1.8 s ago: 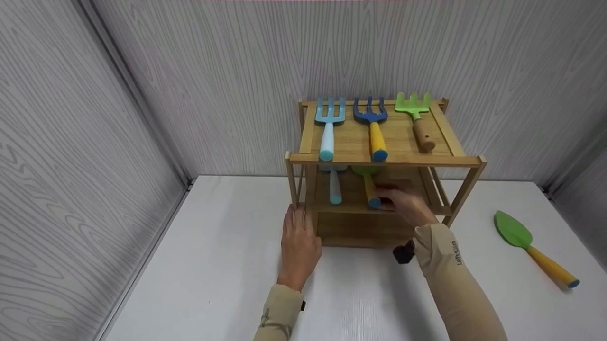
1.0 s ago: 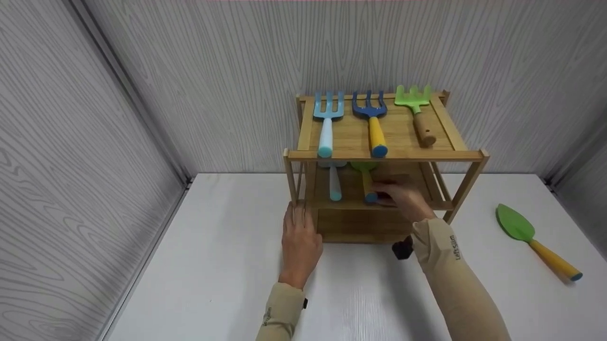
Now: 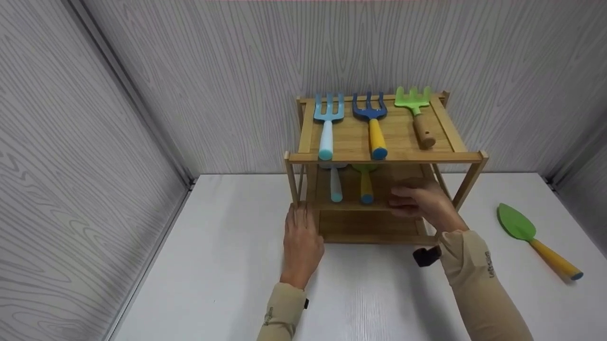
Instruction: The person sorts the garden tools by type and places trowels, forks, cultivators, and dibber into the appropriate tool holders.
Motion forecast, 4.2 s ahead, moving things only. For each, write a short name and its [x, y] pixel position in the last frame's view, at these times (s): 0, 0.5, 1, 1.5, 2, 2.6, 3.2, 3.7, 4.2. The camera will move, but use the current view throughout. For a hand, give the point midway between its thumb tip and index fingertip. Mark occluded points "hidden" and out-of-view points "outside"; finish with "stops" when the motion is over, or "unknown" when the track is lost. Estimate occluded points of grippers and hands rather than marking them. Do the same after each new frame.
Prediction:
right hand: [392, 179] [412, 189] [427, 199] [435, 210] [447, 215] [468, 221] [485, 226] [497, 226] [524, 222]

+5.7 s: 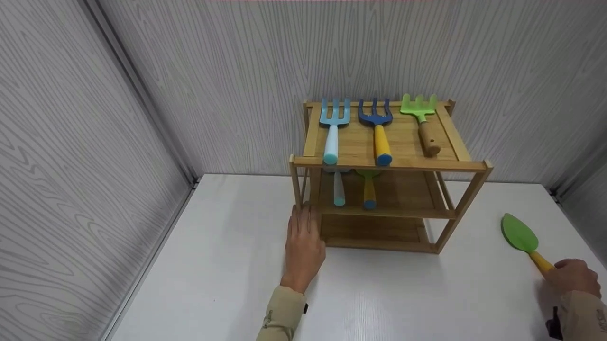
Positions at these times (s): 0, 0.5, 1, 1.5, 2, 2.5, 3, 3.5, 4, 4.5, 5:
green pointed trowel with yellow handle: hidden [525, 258] [509, 255] [500, 250] [494, 248] [490, 249] [486, 250] [483, 254] [477, 257] [466, 256] [449, 235]

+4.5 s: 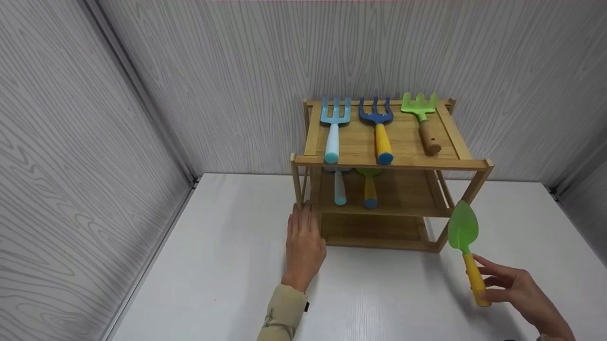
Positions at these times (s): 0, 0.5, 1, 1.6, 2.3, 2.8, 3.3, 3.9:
green pointed trowel with yellow handle: [467, 254] [450, 234] [440, 221] [435, 215] [428, 205] [421, 196] [411, 185] hidden
right hand: [467, 268] [453, 247] [443, 237] [439, 227] [428, 218] [420, 205] [411, 191] unknown

